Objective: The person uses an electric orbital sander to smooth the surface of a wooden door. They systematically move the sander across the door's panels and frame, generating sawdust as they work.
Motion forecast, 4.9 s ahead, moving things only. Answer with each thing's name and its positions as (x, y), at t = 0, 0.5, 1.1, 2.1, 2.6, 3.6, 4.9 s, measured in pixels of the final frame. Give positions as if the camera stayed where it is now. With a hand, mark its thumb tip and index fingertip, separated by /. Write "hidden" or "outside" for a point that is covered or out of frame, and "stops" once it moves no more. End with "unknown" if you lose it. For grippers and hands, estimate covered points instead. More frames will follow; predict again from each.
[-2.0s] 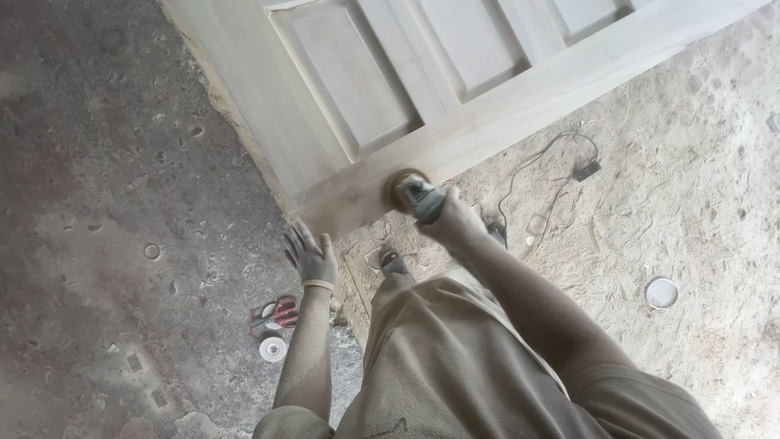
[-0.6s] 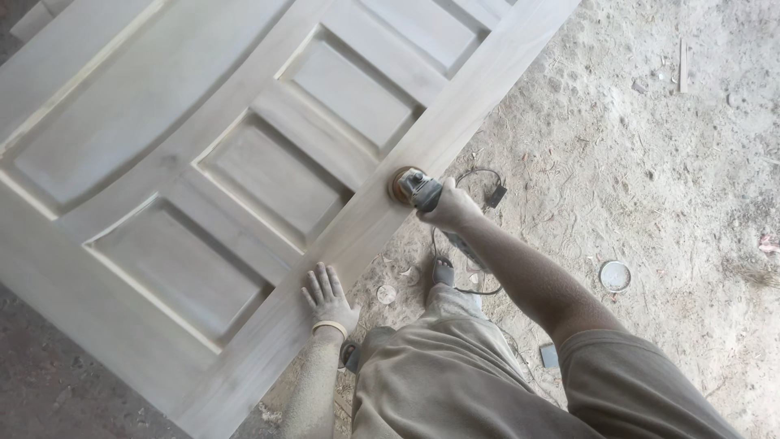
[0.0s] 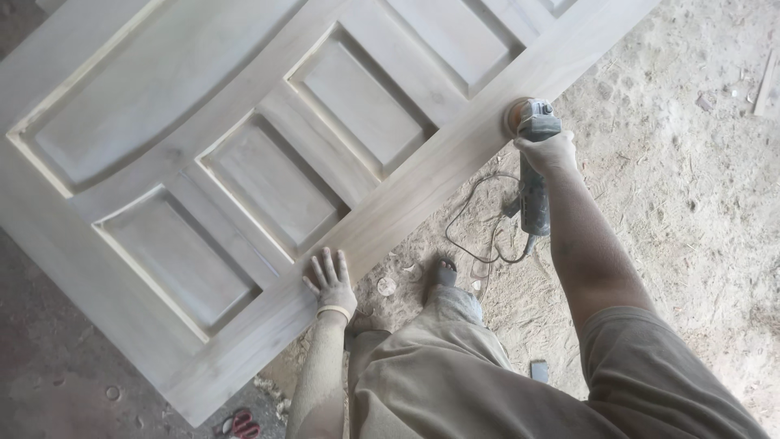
grey corded electric sander: (536, 132) (396, 259) (217, 369) (269, 323) (343, 265) (337, 301) (303, 300)
left hand: (348, 288)/(337, 251) (340, 302)/(316, 274) (165, 408)/(170, 403) (254, 346)/(219, 327) (272, 314)/(238, 307) (271, 346)/(249, 319) (213, 352)/(186, 332)
right hand: (513, 145)/(556, 141) (387, 285)/(419, 249) (223, 397)/(237, 350) (268, 350)/(295, 315) (336, 293)/(367, 259) (331, 333)/(363, 298) (286, 325)/(326, 300)

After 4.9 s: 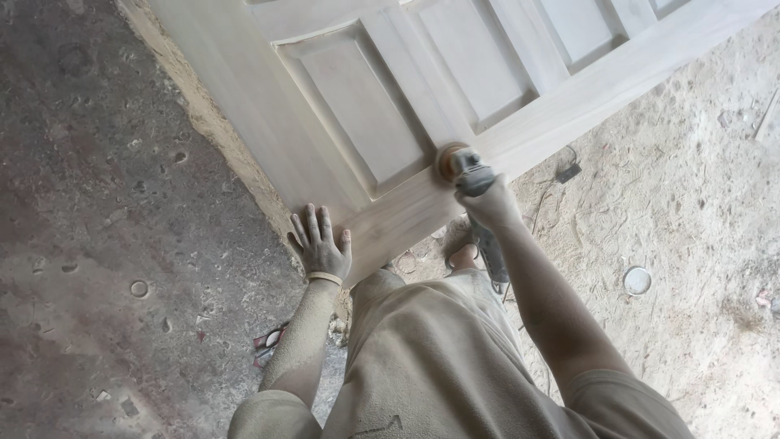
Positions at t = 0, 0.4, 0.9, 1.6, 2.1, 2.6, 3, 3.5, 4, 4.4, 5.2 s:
grey corded electric sander: (474, 179) (426, 216) (486, 160) (595, 97) (503, 157) (358, 231) (400, 185) (392, 204) (433, 185) (538, 115) (647, 40)
left hand: (347, 230)/(321, 206) (320, 211)/(320, 202) (408, 191)/(394, 168) (398, 181)/(388, 181) (398, 188)/(386, 166) (274, 262)/(262, 261) (333, 231)/(306, 220) (297, 231)/(314, 223) (345, 205)/(332, 190) (471, 165)/(455, 133) (474, 101)/(459, 82)
right hand: (457, 199)/(491, 185) (422, 240)/(443, 221) (480, 186)/(500, 170) (575, 109)/(607, 107) (493, 184)/(521, 164) (371, 254)/(379, 216) (397, 212)/(421, 178) (388, 228)/(397, 213) (433, 211)/(453, 178) (531, 136)/(557, 120) (630, 54)/(663, 53)

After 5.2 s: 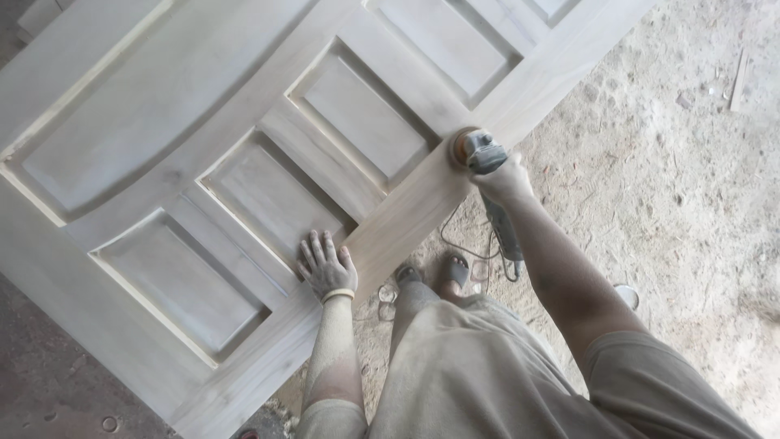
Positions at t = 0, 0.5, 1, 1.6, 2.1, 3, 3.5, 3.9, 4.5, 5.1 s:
grey corded electric sander: (486, 159) (389, 262) (414, 227) (501, 152) (569, 119) (445, 212) (527, 130) (604, 41) (571, 77) (467, 193)
left hand: (342, 247)/(324, 231) (312, 266)/(322, 268) (337, 252)/(336, 253) (348, 252)/(304, 265) (348, 250)/(303, 263) (345, 281)/(307, 278) (439, 211)/(395, 202) (478, 175)/(435, 166) (467, 183)/(439, 161) (375, 238)/(340, 228)
right hand: (470, 180)/(510, 164) (394, 291)/(408, 261) (416, 252)/(435, 225) (500, 175)/(520, 154) (550, 138)/(583, 134) (456, 235)/(464, 207) (531, 125)/(544, 104) (607, 66)/(621, 47) (568, 99)/(586, 85) (477, 213)/(484, 185)

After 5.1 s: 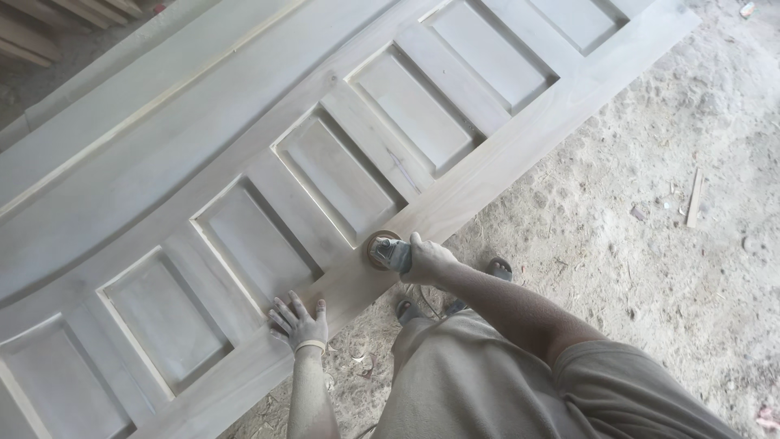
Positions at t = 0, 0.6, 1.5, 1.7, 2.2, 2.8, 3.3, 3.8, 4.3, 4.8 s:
grey corded electric sander: (396, 255) (484, 183) (493, 175) (525, 134) (623, 44) outside (648, 29) (518, 122) (455, 163) (570, 75)
left hand: (323, 297)/(289, 288) (326, 292)/(294, 279) (377, 244)/(352, 222) (436, 218)/(411, 189) (532, 142)/(503, 108) (539, 141)/(507, 108) (533, 138)/(504, 103) (458, 194)/(442, 162) (373, 224)/(334, 207) (473, 178)/(446, 147)
right hand: (406, 275)/(415, 246) (467, 200)/(504, 190) (488, 197)/(510, 180) (522, 155)/(541, 139) (612, 66)/(631, 57) outside (638, 47)/(657, 36) (517, 142)/(534, 127) (464, 187)/(474, 163) (569, 98)/(586, 82)

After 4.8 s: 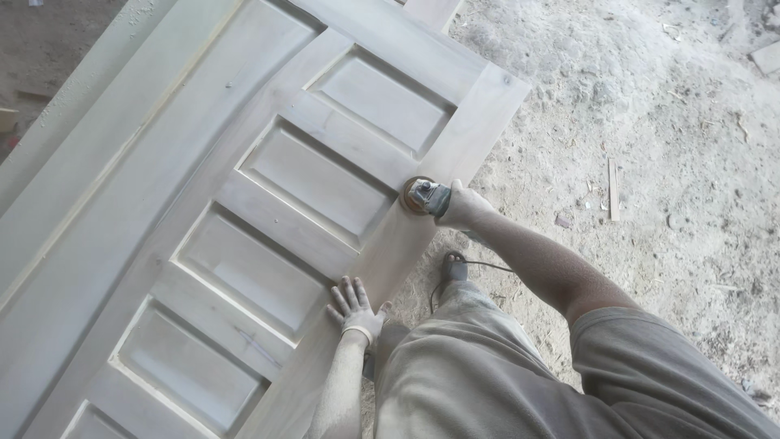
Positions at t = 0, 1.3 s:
grey corded electric sander: (435, 200) (516, 87)
left hand: (388, 304)/(354, 279) (401, 248)/(358, 237)
right hand: (440, 225)/(453, 199) (512, 106)/(534, 89)

